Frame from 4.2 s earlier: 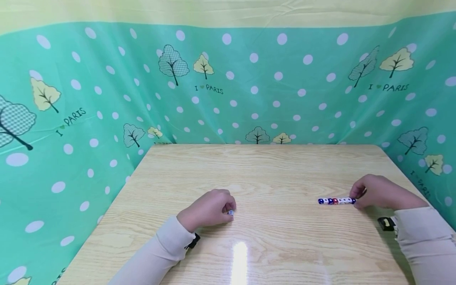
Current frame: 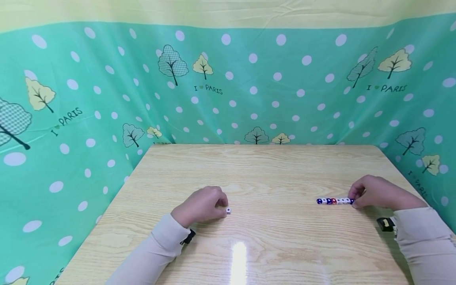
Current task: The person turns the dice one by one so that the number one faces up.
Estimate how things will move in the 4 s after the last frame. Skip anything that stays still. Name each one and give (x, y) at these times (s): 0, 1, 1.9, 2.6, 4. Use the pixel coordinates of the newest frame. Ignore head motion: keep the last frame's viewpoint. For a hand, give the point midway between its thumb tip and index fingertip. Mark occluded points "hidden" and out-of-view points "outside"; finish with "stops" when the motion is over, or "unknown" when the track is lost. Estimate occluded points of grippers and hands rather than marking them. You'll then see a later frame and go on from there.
small white die: (228, 211) (254, 208) (297, 206) (307, 203) (316, 201)
left hand: (222, 214) (251, 213) (293, 211) (304, 208) (313, 206)

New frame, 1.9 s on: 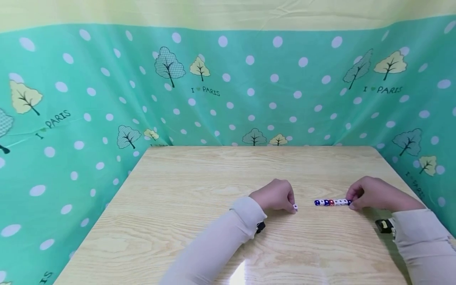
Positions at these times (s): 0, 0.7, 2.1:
small white die: (295, 207) (304, 204) (313, 203)
left hand: (291, 212) (302, 210) (311, 208)

